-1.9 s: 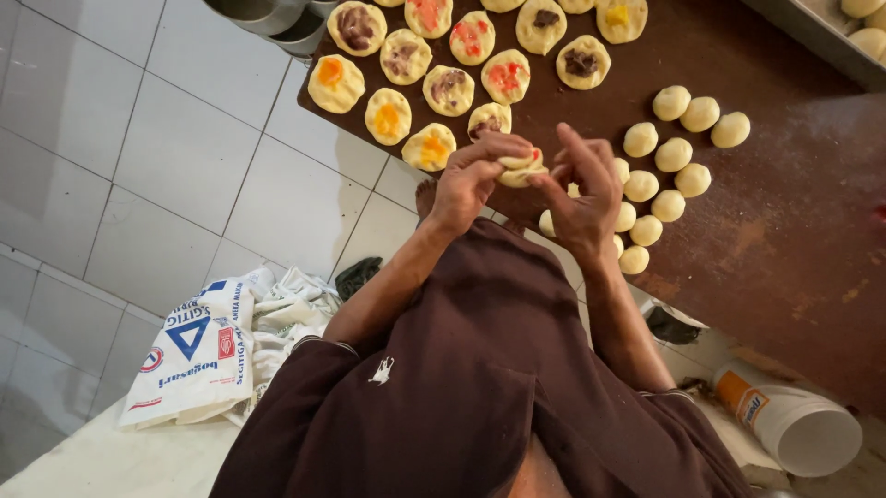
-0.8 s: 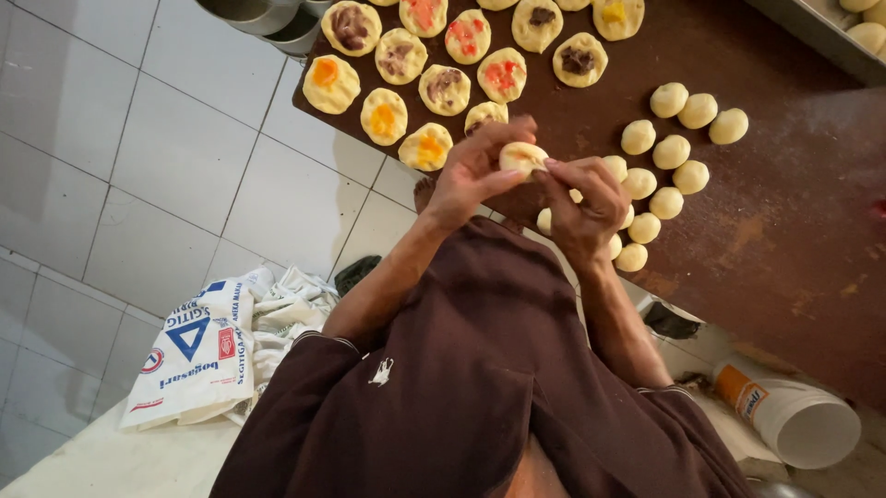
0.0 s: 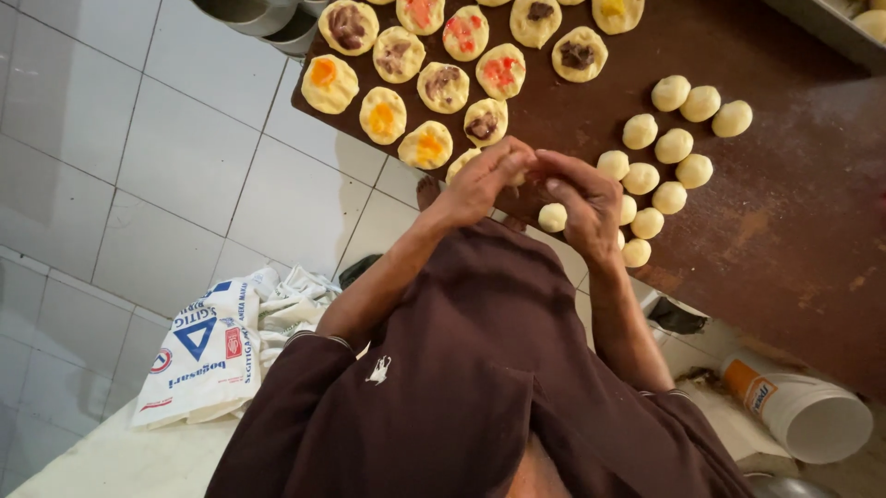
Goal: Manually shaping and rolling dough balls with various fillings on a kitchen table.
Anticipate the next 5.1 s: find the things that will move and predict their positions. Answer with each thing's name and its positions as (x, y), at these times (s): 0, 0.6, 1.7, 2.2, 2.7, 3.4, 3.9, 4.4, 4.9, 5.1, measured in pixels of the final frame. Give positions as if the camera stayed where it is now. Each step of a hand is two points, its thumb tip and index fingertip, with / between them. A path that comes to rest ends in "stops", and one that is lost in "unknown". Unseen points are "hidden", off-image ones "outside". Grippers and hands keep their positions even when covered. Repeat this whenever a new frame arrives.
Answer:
dough piece with red filling: (516, 173) (577, 147) (600, 137) stops
dough piece with chocolate filling: (579, 55) (579, 55) (604, 33) (592, 100) (539, 121) (521, 154) (511, 148) (596, 121) (617, 111) (617, 111)
dough piece with yellow filling: (617, 10) (617, 10) (617, 10) (617, 10) (617, 10) (617, 10) (617, 10) (617, 10) (617, 10) outside
left hand: (525, 167)/(540, 162) (511, 148)/(523, 105) (503, 140)/(512, 122) (524, 144)/(527, 115) (526, 146)/(531, 110) (518, 173)/(539, 136) (519, 135)/(532, 134) (506, 122)/(523, 72) (500, 121)/(502, 86) (502, 121)/(508, 90)
right hand: (550, 177)/(541, 155) (553, 173)/(558, 149) (584, 39)/(631, 7) (585, 84)/(594, 74) (543, 149)/(563, 101) (532, 170)/(539, 164) (568, 163)/(583, 117) (557, 154)/(557, 124) (621, 49)/(645, 24) (643, 3)/outside

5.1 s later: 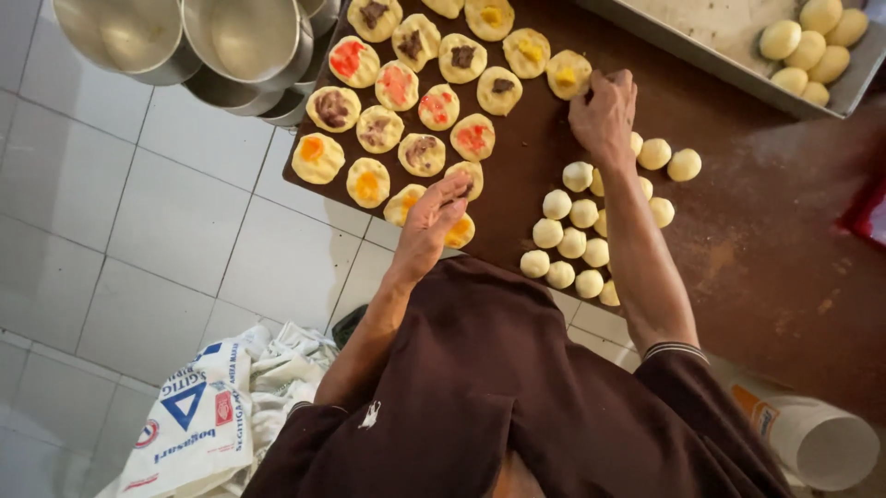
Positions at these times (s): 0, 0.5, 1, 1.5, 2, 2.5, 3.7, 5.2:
dough piece with yellow filling: (568, 75) (582, 62) (517, 179) (463, 196) (459, 227) (453, 218) (488, 197) (574, 153)
left hand: (459, 202)/(464, 174) (466, 199)/(474, 179) (486, 208)/(484, 170) (466, 199)/(460, 174) (473, 234)/(482, 199) (473, 208)/(478, 197) (432, 204)/(460, 174) (402, 214)/(401, 193)
right hand: (580, 91)/(595, 74) (562, 69)/(603, 33) (534, 192)/(530, 157) (478, 229)/(488, 190) (494, 225)/(499, 218) (525, 234)/(536, 204) (500, 205)/(498, 175) (582, 155)/(584, 133)

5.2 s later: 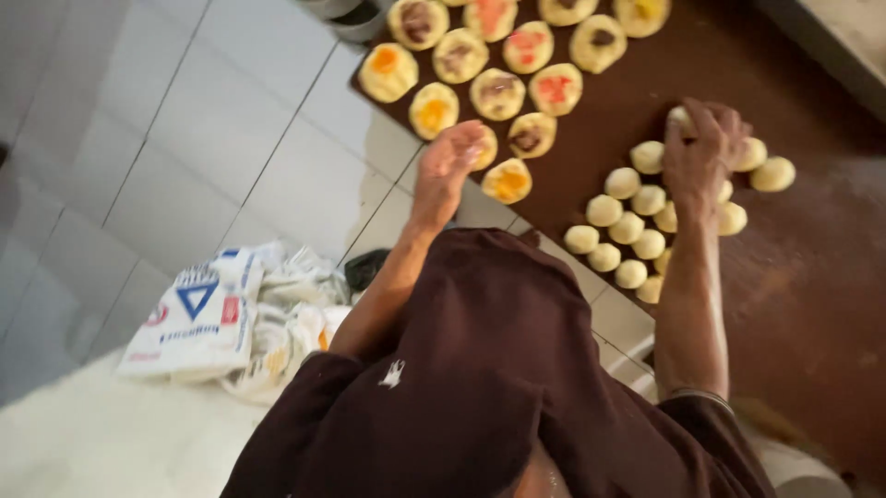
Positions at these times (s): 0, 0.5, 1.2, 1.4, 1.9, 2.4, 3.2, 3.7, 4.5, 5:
dough piece with orange filling: (507, 181) (507, 181) (546, 149) (554, 157) (538, 150) (526, 144) (521, 136) (530, 163) (556, 186) (547, 216)
left hand: (473, 151)/(475, 128) (478, 145)/(478, 117) (477, 143)/(482, 122) (526, 179)/(529, 135) (521, 161)/(532, 126) (514, 149)/(525, 116) (525, 156)/(520, 125) (534, 181)/(554, 157) (534, 162)/(558, 126) (505, 153)/(488, 95)
right hand: (671, 131)/(681, 106) (524, 213)/(538, 201) (580, 168)/(571, 164) (588, 167)/(588, 147) (543, 190)/(557, 165) (531, 182)/(535, 159) (537, 174)/(543, 144) (546, 181)/(550, 174) (549, 199)/(556, 164) (539, 223)/(541, 205)

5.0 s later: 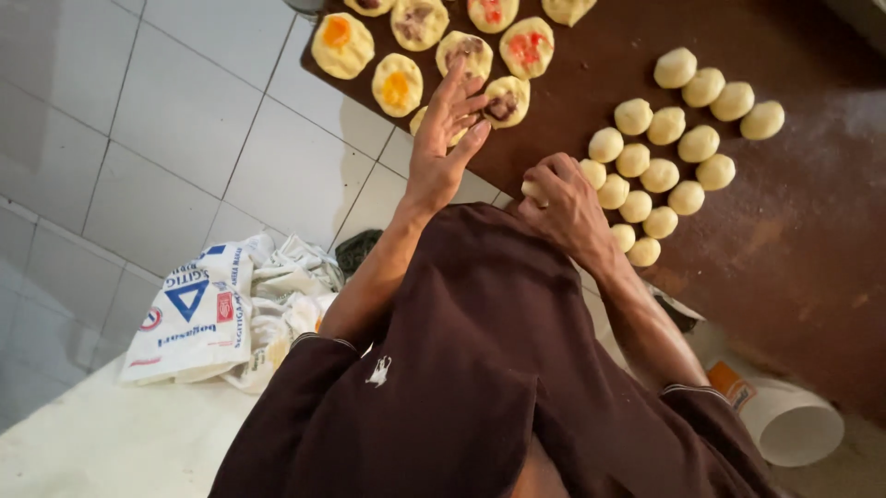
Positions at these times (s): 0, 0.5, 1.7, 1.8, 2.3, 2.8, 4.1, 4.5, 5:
dough piece with purple-brown filling: (505, 102) (511, 92) (550, 118) (559, 124) (557, 125) (559, 150) (570, 123) (558, 140) (558, 151)
left hand: (484, 125)/(460, 62) (461, 120)/(445, 75) (522, 133)/(522, 94) (524, 145)/(531, 103) (535, 143)/(530, 94) (535, 165)/(556, 138) (511, 124)/(535, 86) (508, 122)/(532, 92) (477, 131)/(483, 95)
right hand: (528, 195)/(529, 175) (525, 117)/(542, 110) (539, 159)/(557, 147) (543, 155)/(567, 149) (541, 161)/(561, 136) (548, 163)/(562, 155) (529, 170)/(542, 135) (531, 173)/(538, 147) (542, 153)/(543, 137)

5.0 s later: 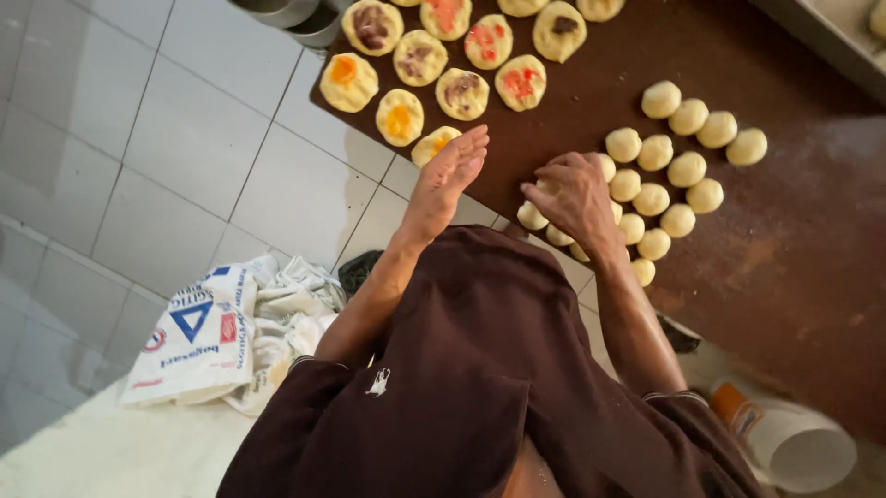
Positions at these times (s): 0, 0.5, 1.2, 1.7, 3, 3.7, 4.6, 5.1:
dough piece with red filling: (521, 82) (511, 68) (583, 160) (602, 206) (582, 185) (560, 148) stops
dough piece with chocolate filling: (559, 30) (559, 30) (559, 30) (559, 30) (559, 30) (559, 30) (555, 111) (517, 148)
left hand: (477, 161)/(483, 127) (457, 160)/(473, 143) (557, 178)/(564, 130) (555, 192)/(583, 169) (555, 177)/(568, 149) (507, 170)/(513, 143) (527, 153)/(525, 112) (513, 152)/(514, 122)
right hand: (540, 180)/(541, 166) (530, 85)/(538, 82) (576, 189)/(614, 163) (576, 213)/(618, 181) (558, 200)/(587, 163) (588, 67)/(601, 46) (576, 109)/(582, 93) (534, 179)/(537, 151)

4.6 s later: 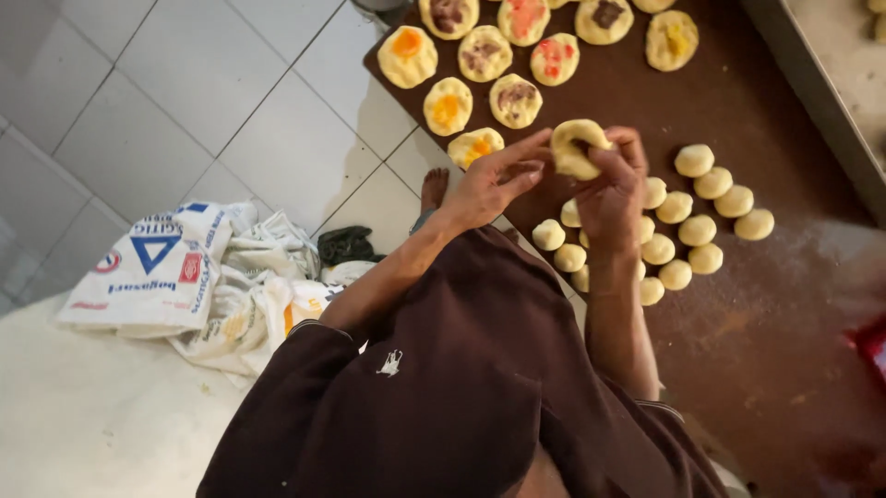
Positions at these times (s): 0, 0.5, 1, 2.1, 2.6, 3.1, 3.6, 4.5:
dough piece with chocolate filling: (579, 147) (536, 173) (537, 208) (525, 188) (619, 150) (601, 144) stops
dough piece with yellow filling: (671, 40) (671, 40) hidden hidden hidden (641, 31) (643, 48) (536, 171)
left hand: (538, 179)/(545, 139) (526, 174)/(534, 145) (520, 212)/(551, 188) (506, 155)/(537, 139) (516, 168)/(527, 130) (501, 155)/(516, 134) (499, 148)/(510, 127) (533, 181)/(536, 149)
right hand: (595, 149)/(604, 136) (538, 205)/(549, 179) (540, 211)/(549, 209) (516, 209)/(540, 169) (571, 174)/(593, 142) (637, 58)/(664, 42) (656, 51)/(655, 38) (531, 202)/(572, 169)

